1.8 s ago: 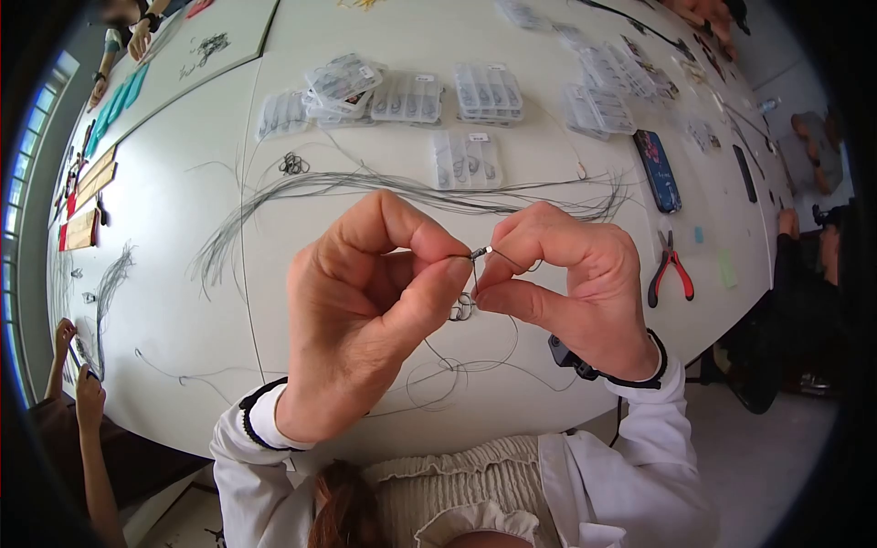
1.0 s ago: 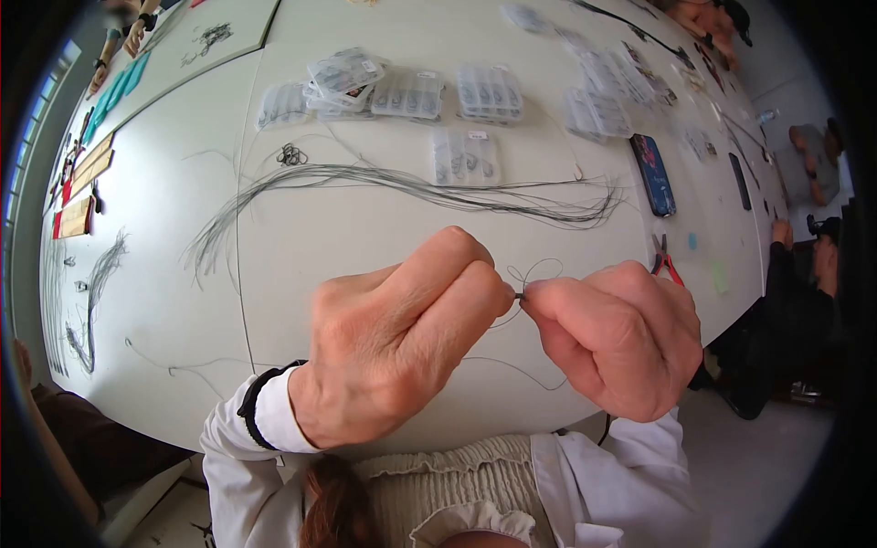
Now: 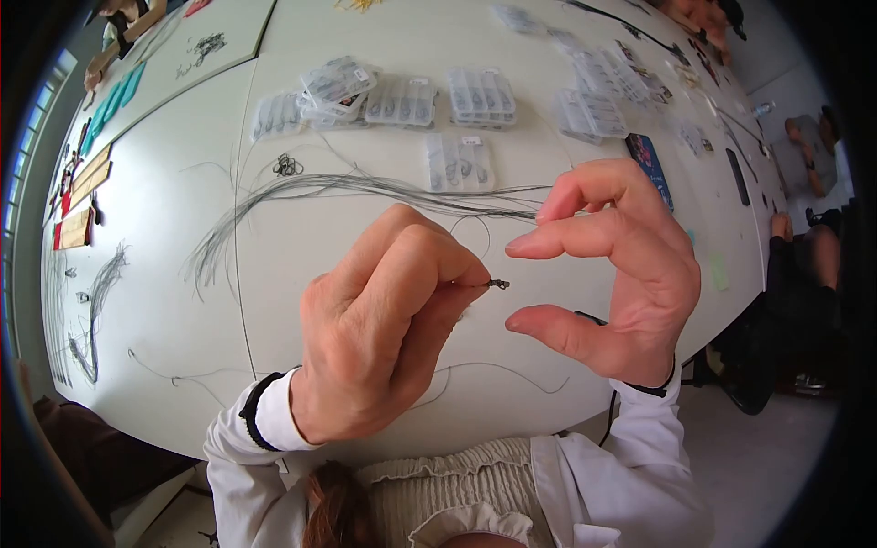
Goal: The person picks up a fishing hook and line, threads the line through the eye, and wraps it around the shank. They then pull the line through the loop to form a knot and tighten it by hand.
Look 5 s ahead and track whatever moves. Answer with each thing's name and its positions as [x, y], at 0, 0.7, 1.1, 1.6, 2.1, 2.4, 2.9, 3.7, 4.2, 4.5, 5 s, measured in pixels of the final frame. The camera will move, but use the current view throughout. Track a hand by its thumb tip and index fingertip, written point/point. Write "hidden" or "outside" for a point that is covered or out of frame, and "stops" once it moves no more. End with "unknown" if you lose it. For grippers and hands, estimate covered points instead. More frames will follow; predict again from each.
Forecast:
metal fishing hook: [493, 284] [496, 288] [495, 289] [461, 252] [472, 275] [484, 282] [498, 289] [485, 284] [492, 297] stops
thin dark fishing line: [473, 222] [461, 221] [529, 308] [481, 266] [490, 262] [523, 296] [508, 287] [497, 287] [501, 296] [490, 319] [501, 295]
left hand: [455, 277]/[459, 280] [446, 280]/[454, 282] [451, 284]/[457, 283] [459, 255]/[436, 252] [456, 279]/[438, 272] [434, 280]/[443, 272] [451, 290]/[453, 284] [469, 295]/[448, 285] [467, 301]/[453, 294] [480, 308]/[465, 305] [454, 310]/[459, 302]
right hand: [526, 314]/[526, 251] [538, 293]/[544, 261] [601, 294]/[582, 258] [503, 302]/[515, 279] [491, 304]/[499, 313] [521, 329]/[530, 252] [524, 298]/[527, 287] [525, 295]/[523, 278] [524, 305]/[520, 285] [522, 307]/[523, 286] [516, 310]/[519, 292]

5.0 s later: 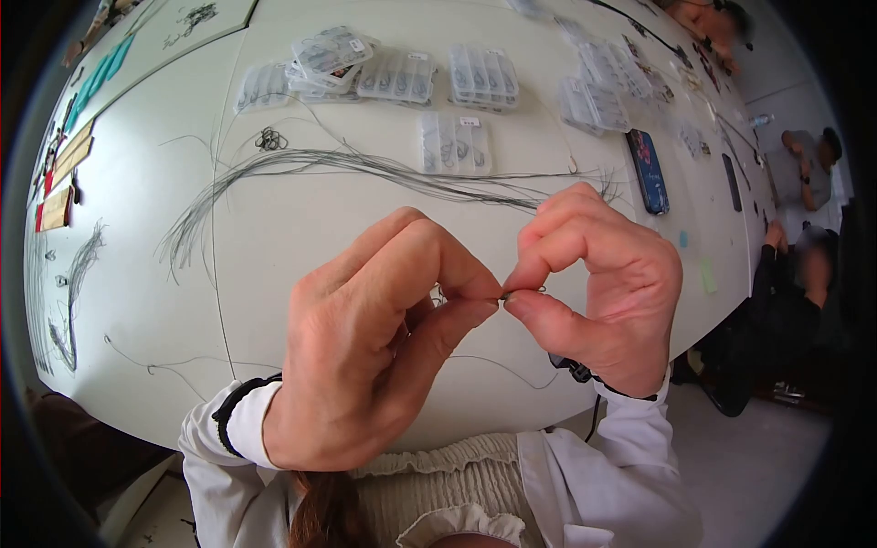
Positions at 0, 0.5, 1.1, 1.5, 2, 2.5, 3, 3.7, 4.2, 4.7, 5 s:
thin dark fishing line: [510, 295] [529, 307] [492, 328] [495, 334] [489, 329] [495, 335] [493, 336] [515, 301] [499, 330] stops
left hand: [456, 310]/[464, 302] [459, 312]/[463, 307] [455, 306]/[466, 304] [456, 306]/[463, 309] [448, 302]/[462, 303] [450, 316]/[456, 313] [451, 309]/[459, 312] [444, 304]/[451, 306] [449, 313]/[450, 312] [452, 327]/[451, 320] [453, 325]/[450, 322]
right hand: [523, 311]/[530, 292] [520, 314]/[530, 294] [520, 315]/[531, 291] [521, 315]/[529, 297] [523, 318]/[525, 291] [512, 291]/[515, 295] [509, 303]/[514, 283] [531, 318]/[521, 288] [526, 307]/[526, 287] [520, 307]/[527, 292] [520, 313]/[524, 296]

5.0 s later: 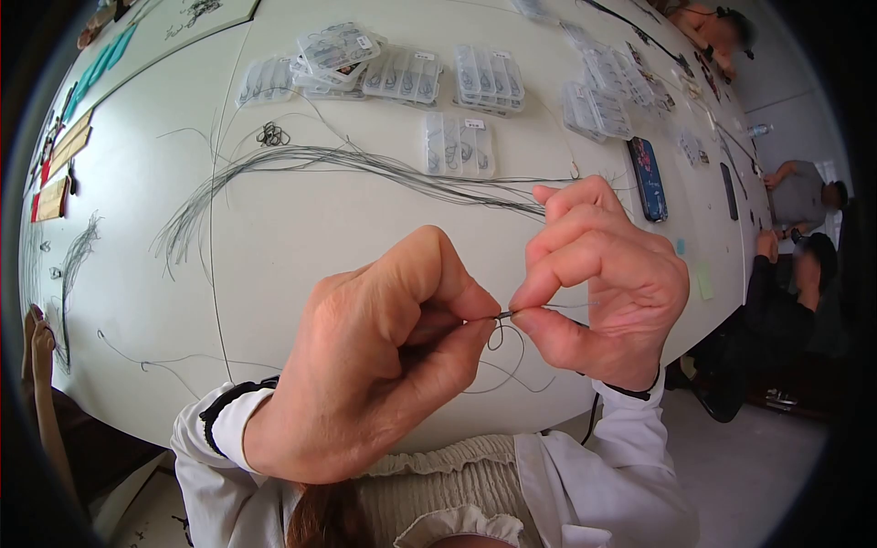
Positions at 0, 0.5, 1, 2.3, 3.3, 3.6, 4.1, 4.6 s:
thin dark fishing line: [503, 337] [501, 341] [499, 343] [510, 343] [510, 346] [512, 349] [514, 364] [521, 358]
left hand: [463, 330]/[461, 328] [466, 335]/[453, 331] [465, 338]/[455, 329] [497, 334]/[470, 319] [491, 340]/[463, 328] [493, 341]/[463, 328] [503, 351]/[470, 338] [502, 347]/[475, 333]
right hand: [528, 319]/[534, 303] [524, 324]/[534, 307] [527, 326]/[530, 311] [523, 319]/[535, 306] [528, 338]/[544, 297] [529, 344]/[540, 303] [565, 332]/[588, 303] [537, 317]/[549, 311]

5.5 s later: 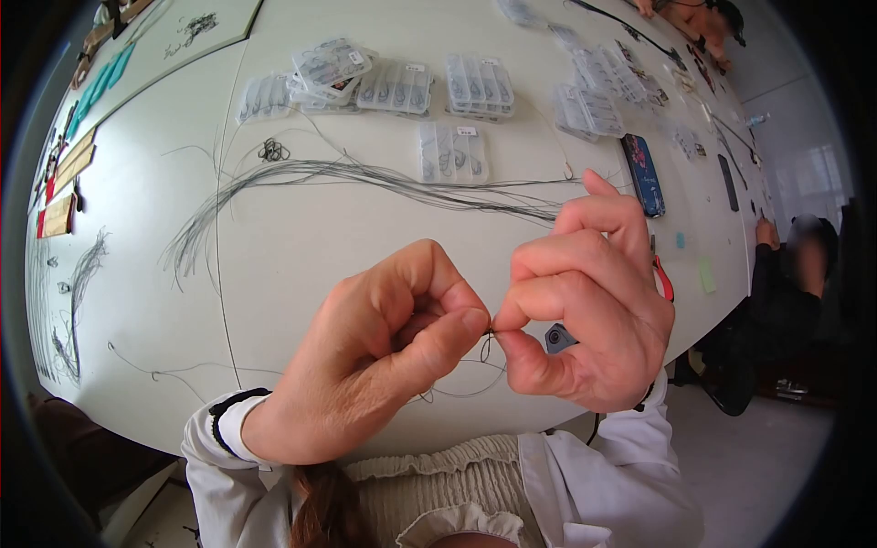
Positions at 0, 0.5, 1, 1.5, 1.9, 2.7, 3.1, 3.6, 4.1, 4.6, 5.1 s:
metal fishing hook: [489, 330] [491, 322] [475, 282] [431, 224] [402, 223] [488, 309] [509, 332] [503, 329] [505, 323] [489, 315] [492, 321]
thin dark fishing line: [486, 352] [497, 331] [487, 298] [462, 294] [421, 332] [527, 308] [554, 328] [547, 322] [514, 323] [508, 322] [503, 322]
left hand: [487, 314]/[451, 328] [490, 368]/[468, 329] [473, 305]/[442, 287] [417, 227]/[411, 234] [384, 187]/[395, 212] [434, 298]/[431, 294] [461, 320]/[483, 319] [457, 320]/[481, 309] [469, 319]/[485, 300] [466, 324]/[469, 305] [470, 330]/[471, 310]
right hand: [501, 329]/[524, 307] [524, 322]/[535, 306] [512, 316]/[535, 253] [509, 385]/[518, 380] [427, 447]/[412, 445] [551, 351]/[570, 282] [530, 346]/[541, 333] [528, 347]/[544, 324] [533, 338]/[542, 322] [529, 326]/[527, 293] [465, 349]/[471, 326]

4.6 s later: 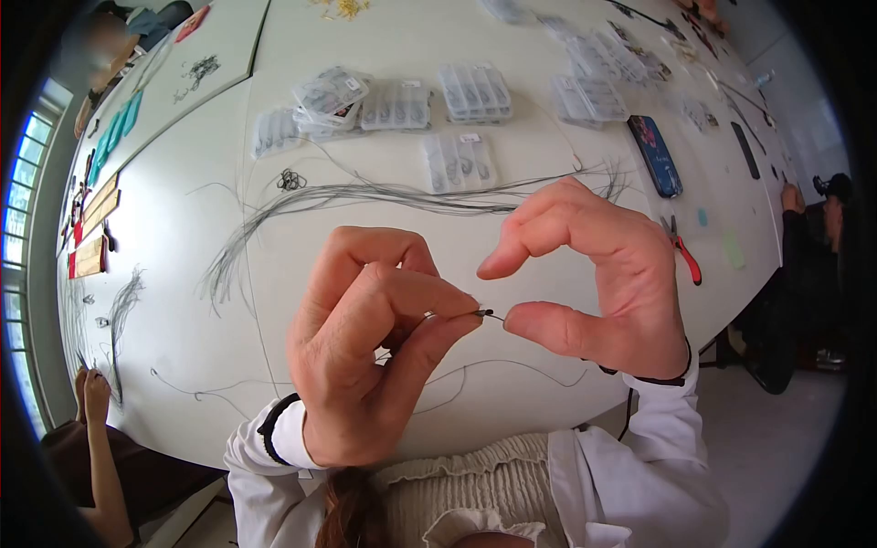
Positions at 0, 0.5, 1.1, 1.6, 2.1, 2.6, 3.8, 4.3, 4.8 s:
thin dark fishing line: [499, 318] [497, 318] [481, 322] [487, 322] [504, 300] [500, 322] [490, 323] [491, 323] [537, 309]
left hand: [461, 323]/[458, 304] [466, 328]/[461, 309] [452, 325]/[453, 310] [458, 329]/[454, 311] [440, 317]/[446, 318] [462, 321]/[459, 314] [445, 315]/[449, 319] [452, 327]/[460, 311] [447, 325]/[458, 324]
right hand: [522, 320]/[513, 289] [466, 347]/[467, 324] [472, 340]/[468, 334] [476, 334]/[480, 338] [500, 350]/[496, 308] [511, 337]/[521, 324] [494, 341]/[510, 323] [498, 333]/[514, 314] [515, 327]/[512, 317]

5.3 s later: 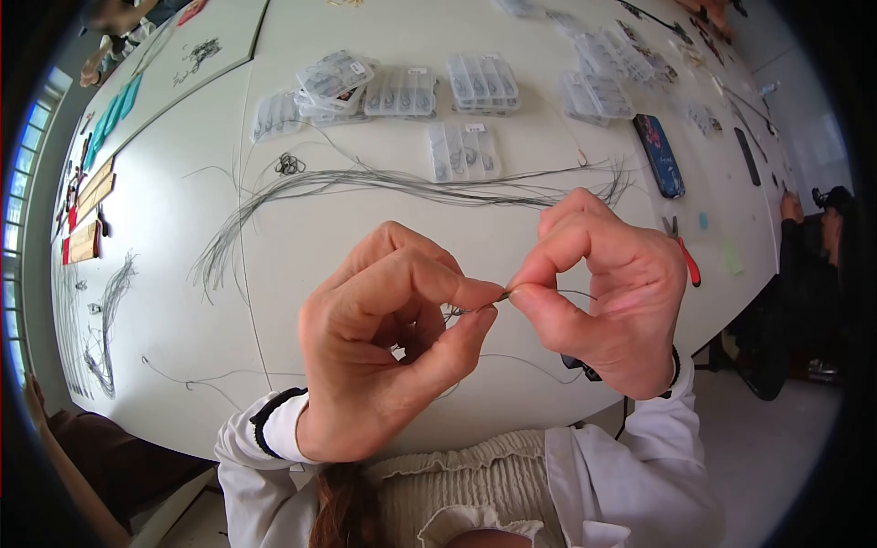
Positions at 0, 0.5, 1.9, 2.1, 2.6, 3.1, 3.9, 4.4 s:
metal fishing hook: [502, 297] [486, 306] [486, 304] [484, 306] [485, 309] [401, 223] [342, 182] [371, 173]
thin dark fishing line: [562, 292] [542, 305] [497, 300] [502, 301] [502, 312] [400, 300] [413, 310] [435, 311]
left hand: [471, 325]/[472, 310] [467, 320]/[470, 312] [474, 322]/[452, 324] [469, 316]/[450, 321] [471, 318]/[454, 317] [389, 237]/[372, 245] [305, 181]/[330, 164] [348, 179]/[356, 186]
right hand: [528, 298]/[530, 294] [515, 310]/[518, 308] [514, 310]/[521, 306] [525, 303]/[536, 294] [527, 319]/[536, 304] [401, 330]/[407, 267] [502, 394]/[505, 384] [565, 496]/[577, 488]

